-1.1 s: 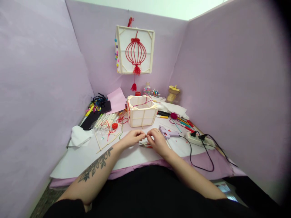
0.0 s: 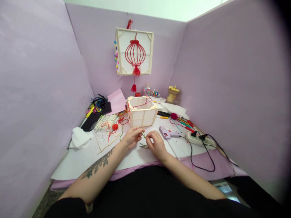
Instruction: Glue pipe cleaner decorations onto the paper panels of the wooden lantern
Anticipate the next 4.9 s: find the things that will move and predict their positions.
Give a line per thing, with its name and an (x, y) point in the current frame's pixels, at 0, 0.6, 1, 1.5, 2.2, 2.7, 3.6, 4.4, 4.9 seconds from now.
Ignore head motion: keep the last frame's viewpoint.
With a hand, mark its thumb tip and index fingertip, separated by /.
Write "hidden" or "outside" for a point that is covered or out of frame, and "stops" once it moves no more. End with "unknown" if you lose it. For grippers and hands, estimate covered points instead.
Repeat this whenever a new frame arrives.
red-handled thread snips: (146, 146) (146, 146) (146, 146) (146, 146) (146, 146) (146, 146) (147, 146) (152, 132) (149, 137)
left hand: (144, 130)/(142, 131) (144, 131)/(139, 133) (144, 130)/(141, 132) (144, 132)/(141, 127) (146, 134)/(142, 128) (144, 137)/(144, 130) (142, 129)/(136, 124) (144, 130)/(139, 126) (145, 130)/(139, 125)
right hand: (147, 137)/(147, 140) (146, 139)/(145, 141) (146, 139)/(145, 142) (150, 137)/(148, 137) (147, 137)/(147, 140) (148, 137)/(146, 139) (147, 144)/(148, 142) (143, 135)/(145, 137) (141, 136)/(142, 138)

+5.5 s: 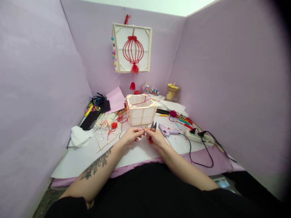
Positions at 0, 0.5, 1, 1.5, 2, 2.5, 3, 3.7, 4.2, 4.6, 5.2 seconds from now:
red-handled thread snips: (153, 130) (150, 134) (151, 132) (152, 130) (149, 132) (147, 137) (152, 133) (149, 134) stops
short green pipe cleaner piece: (145, 128) (143, 128) (143, 127) (140, 125) (140, 125) (141, 126) (142, 127) stops
left hand: (146, 132)/(144, 134) (147, 130)/(144, 135) (145, 132)/(147, 131) (142, 127)/(141, 128) (142, 126)/(141, 128) (142, 128)/(142, 129) (143, 130)/(142, 131) (144, 131)/(142, 133) (144, 131)/(142, 133) (144, 130)/(142, 133) (144, 129)/(142, 132)
right hand: (144, 129)/(146, 133) (143, 128)/(144, 130) (142, 129)/(144, 133) (143, 130)/(142, 130) (147, 127)/(144, 134) (144, 130)/(142, 137) (150, 126)/(145, 132) (147, 133)/(146, 139) stops

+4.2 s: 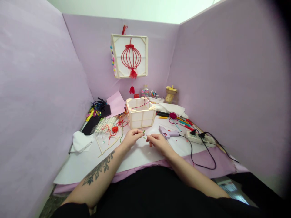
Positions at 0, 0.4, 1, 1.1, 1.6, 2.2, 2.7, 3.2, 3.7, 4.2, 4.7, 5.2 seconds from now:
red-handled thread snips: (148, 137) (148, 137) (148, 137) (148, 137) (148, 137) (149, 137) (148, 136) (148, 135) (151, 140) (154, 140) stops
small wooden lantern with paper panels: (140, 113) (140, 113) (140, 113) (140, 113) (140, 113) (140, 113) (140, 113) (140, 113) (140, 113) (140, 113) (140, 113) (143, 107)
short green pipe cleaner piece: (144, 131) (144, 131) (144, 131) (144, 131) (144, 132) (144, 132) (143, 131) (142, 130) (141, 129) (145, 132) (150, 121) (155, 109)
left hand: (144, 135)/(143, 136) (144, 134)/(143, 136) (144, 132)/(142, 135) (144, 132)/(142, 135) (144, 132)/(143, 136) (144, 132)/(143, 135) (144, 132)/(142, 135) (144, 133)/(142, 136) (142, 130)/(142, 133) (146, 134)/(147, 137) (132, 125)/(129, 121) (131, 112)/(131, 114)
right hand: (147, 136)/(147, 142) (147, 136)/(147, 143) (147, 136)/(148, 143) (148, 136)/(148, 144) (147, 136)/(147, 143) (147, 136)/(149, 143) (146, 137)/(150, 142) (147, 136)/(150, 143) (150, 140)/(151, 140) (145, 133)/(145, 135) (154, 121)/(155, 123) (155, 107)/(156, 110)

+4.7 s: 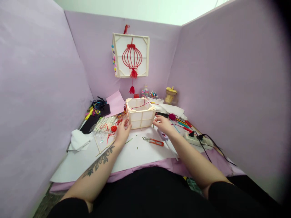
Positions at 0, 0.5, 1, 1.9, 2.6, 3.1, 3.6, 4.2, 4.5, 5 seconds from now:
small wooden lantern with paper panels: (140, 114) (142, 107) (139, 104) (140, 104) stops
short green pipe cleaner piece: (150, 121) (156, 109) (147, 110) (147, 111) (146, 110) (147, 111) (147, 111) (150, 109) (151, 109) (153, 108)
left hand: (131, 125)/(128, 120) (131, 112)/(130, 114) (128, 107)/(127, 110) (130, 108)/(129, 110) (131, 108)/(130, 110) stops
right hand: (153, 122)/(154, 124) (154, 107)/(155, 110) (147, 108)/(147, 108) (149, 114)/(150, 115) (151, 111)/(149, 111) (149, 111)/(148, 112) (151, 111)/(147, 109) (157, 113)/(156, 112) (153, 102)/(153, 101) (156, 107)/(155, 107)

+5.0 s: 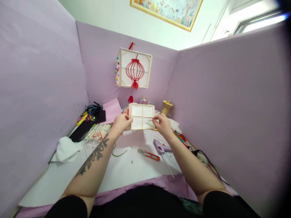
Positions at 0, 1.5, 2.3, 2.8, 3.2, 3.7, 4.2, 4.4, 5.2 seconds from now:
red-handled thread snips: (150, 155) (150, 155) (147, 154) (156, 126) (146, 114) stops
short green pipe cleaner piece: (152, 120) (136, 110) stops
right hand: (154, 119)/(154, 119) (140, 111)/(138, 113) (152, 154)/(149, 151) (154, 130)/(152, 130) (146, 114)/(145, 119) stops

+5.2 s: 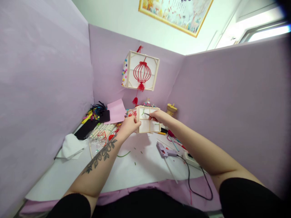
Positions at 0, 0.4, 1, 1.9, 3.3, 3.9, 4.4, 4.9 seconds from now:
red-handled thread snips: (151, 116) (150, 115) (152, 115) (169, 124) (144, 159) (147, 160) stops
short green pipe cleaner piece: (143, 112) (143, 112) (143, 112) (143, 112) (143, 112) (145, 110) (145, 119) (146, 124)
right hand: (150, 116)/(150, 120) (149, 116)/(149, 119) (150, 116)/(151, 120) (163, 124)/(161, 127) (145, 166)/(144, 157) (145, 109)/(143, 109) (148, 117)/(145, 117) (173, 157)/(169, 148)

